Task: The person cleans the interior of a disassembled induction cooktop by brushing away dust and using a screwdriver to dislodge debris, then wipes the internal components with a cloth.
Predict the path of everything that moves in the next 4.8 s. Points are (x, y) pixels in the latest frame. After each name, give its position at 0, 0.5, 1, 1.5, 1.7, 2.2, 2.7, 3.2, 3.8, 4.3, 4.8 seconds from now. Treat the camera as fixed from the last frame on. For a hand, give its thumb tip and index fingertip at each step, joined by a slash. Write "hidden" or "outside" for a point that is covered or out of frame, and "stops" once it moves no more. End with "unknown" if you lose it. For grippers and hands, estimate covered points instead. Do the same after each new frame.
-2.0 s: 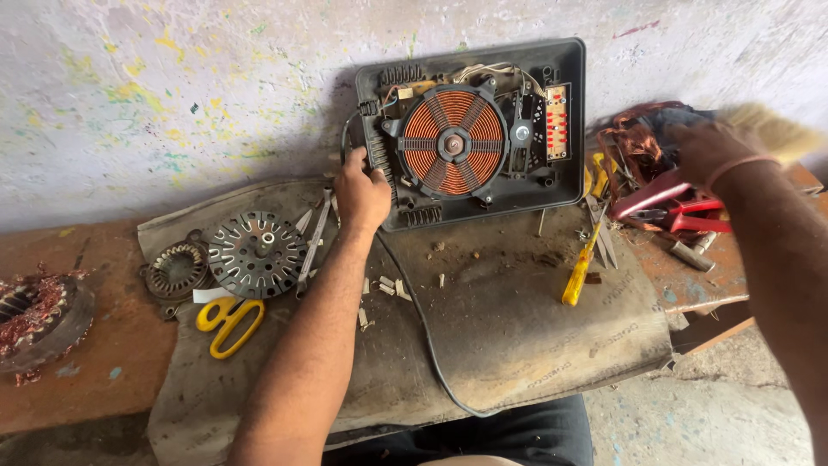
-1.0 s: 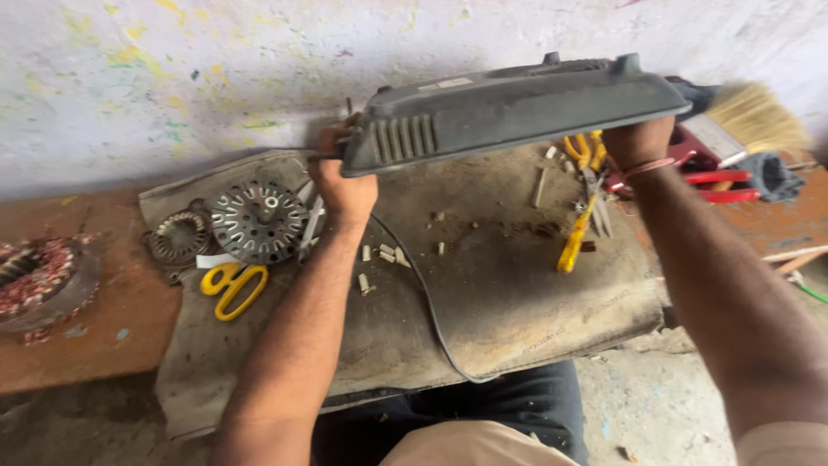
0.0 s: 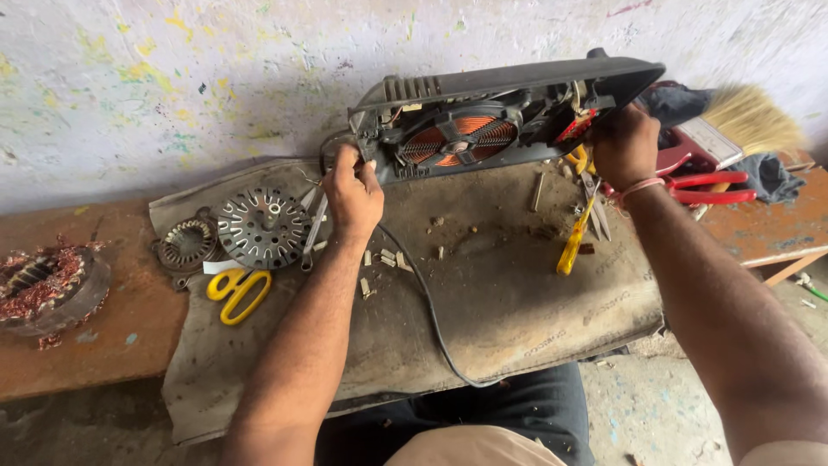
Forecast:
open black induction cooktop with copper coil: (492, 119) (507, 118) (504, 115) (468, 120) (468, 115) (466, 119) (467, 121) (471, 113) stops
paintbrush with red handle: (709, 144) (709, 144) (709, 144) (709, 144) (709, 144) (709, 144) (702, 153) (723, 108) (534, 171) (550, 158) (514, 172)
left hand: (365, 168)/(363, 160) (380, 175)/(367, 156) (378, 162)/(370, 159) (364, 151)/(356, 131) (367, 149)/(358, 128) (370, 149)/(359, 127) (372, 159)/(359, 136) (389, 161)/(381, 139) (406, 171)/(403, 152) (398, 171)/(393, 153) (394, 168)/(390, 149)
right hand: (603, 122)/(597, 110) (630, 85)/(621, 85) (634, 104)/(621, 82) (578, 122)/(581, 110) (574, 123)/(578, 113) (570, 123)/(574, 111) (693, 180)/(667, 152) (688, 116)/(733, 101) (513, 190)/(540, 148) (539, 155)/(542, 164) (523, 175)/(524, 165)

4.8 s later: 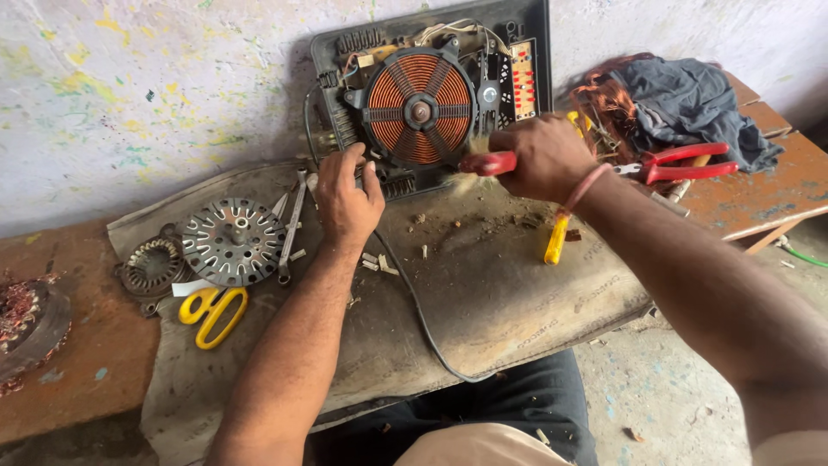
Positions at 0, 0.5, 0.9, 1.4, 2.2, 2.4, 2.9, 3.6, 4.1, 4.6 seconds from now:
paintbrush with red handle: (489, 162) (633, 165) (586, 187) (586, 187) (586, 187) (586, 187) (584, 181) (727, 101) (719, 123) (719, 123)
blue-grey cloth rag: (691, 109) (691, 109) (677, 99) (740, 70) (487, 121) (431, 167) (419, 251) (414, 252) (457, 228) (619, 225)
left hand: (368, 165)/(361, 146) (366, 163)/(357, 145) (365, 166)/(357, 148) (363, 166)/(355, 150) (401, 175)/(396, 151) (343, 150)/(373, 137) (385, 179)/(389, 169) (373, 185)/(385, 184) (412, 167)/(434, 144) (493, 260)/(499, 236)
right hand: (501, 162)/(502, 152) (601, 167)/(612, 136) (656, 114)/(670, 96) (584, 131)/(588, 117) (534, 45)/(520, 68) (494, 155)/(492, 189) (545, 207)/(526, 183) (700, 145)/(697, 122) (512, 232)/(514, 172) (719, 185)/(642, 176)

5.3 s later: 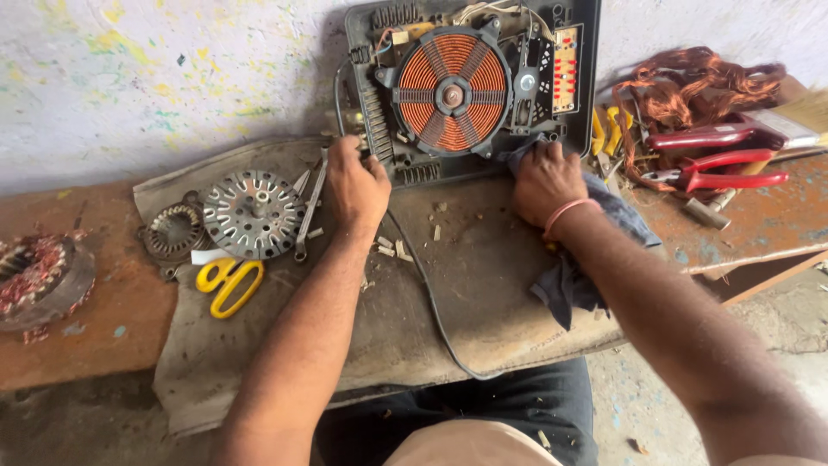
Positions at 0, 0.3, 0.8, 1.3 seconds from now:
blue-grey cloth rag: (589, 227) (582, 221) (591, 219) (605, 213)
right hand: (523, 178)/(530, 159) (498, 190)/(496, 157) (495, 189)/(499, 159) (508, 180)/(525, 166)

